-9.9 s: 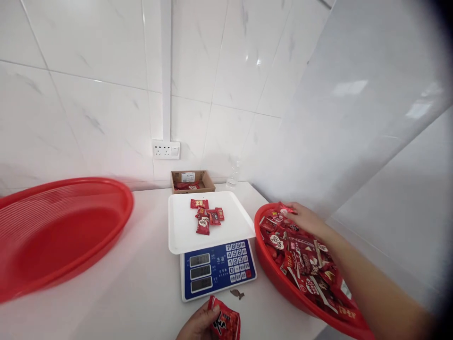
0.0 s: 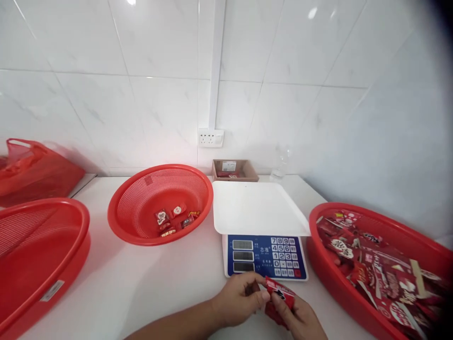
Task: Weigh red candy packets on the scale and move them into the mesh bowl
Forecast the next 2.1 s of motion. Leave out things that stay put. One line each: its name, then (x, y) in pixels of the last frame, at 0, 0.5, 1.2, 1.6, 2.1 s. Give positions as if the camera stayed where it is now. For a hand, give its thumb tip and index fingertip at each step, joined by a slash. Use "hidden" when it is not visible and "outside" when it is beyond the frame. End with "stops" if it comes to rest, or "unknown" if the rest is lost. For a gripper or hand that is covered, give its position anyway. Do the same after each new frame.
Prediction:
red candy packet with black and white lettering: (280, 297) (263, 206) (243, 197) stops
left hand: (270, 293)/(270, 290) (275, 320)/(277, 305) stops
right hand: (270, 289)/(267, 302) (262, 198)/(263, 197) (246, 209)/(247, 193) (345, 246)/(341, 228) (417, 240)/(405, 236)

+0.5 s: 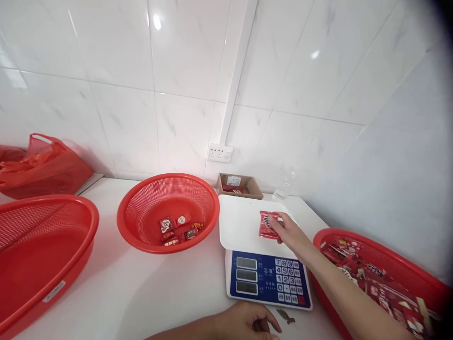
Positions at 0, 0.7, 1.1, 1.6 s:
red candy packet with black and white lettering: (269, 225) (250, 214) stops
right hand: (269, 217)/(270, 216) (253, 226)/(254, 210) (352, 276)/(347, 257) (424, 278)/(411, 272)

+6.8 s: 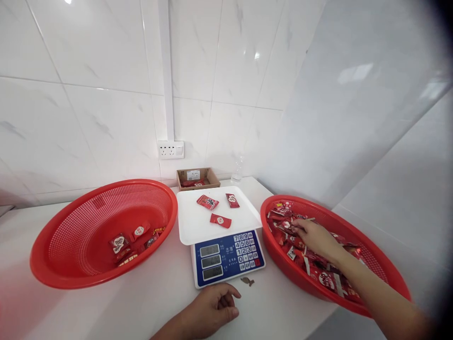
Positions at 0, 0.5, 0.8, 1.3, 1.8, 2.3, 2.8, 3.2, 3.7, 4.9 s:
dark red candy packet: hidden (293, 225) (271, 249) (241, 308) (247, 215) (234, 216) (231, 213) stops
left hand: (239, 315)/(241, 299) (239, 314)/(241, 300) (241, 310)/(241, 300) (239, 300)/(236, 314) (242, 313)/(242, 305) (240, 312)/(242, 303) (238, 311)/(240, 303) stops
right hand: (297, 226)/(289, 226) (297, 219)/(291, 219) (270, 239)/(265, 238) (235, 292)/(239, 299) (250, 210)/(247, 213) (221, 214)/(226, 199) (203, 211)/(206, 199) (249, 207)/(249, 195) (282, 244)/(269, 229) (291, 230)/(284, 222)

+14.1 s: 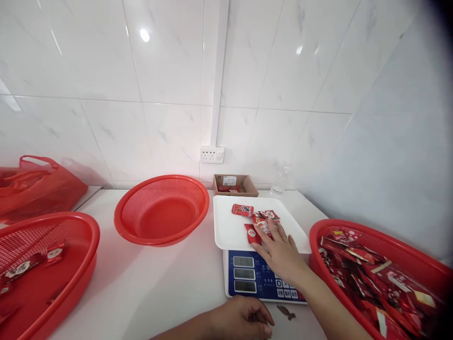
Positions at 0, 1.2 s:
large red candy packet: (266, 228) (285, 240)
left hand: (276, 338)/(275, 329) (220, 250)/(221, 243)
right hand: (253, 242)/(254, 225) (253, 312)/(243, 309)

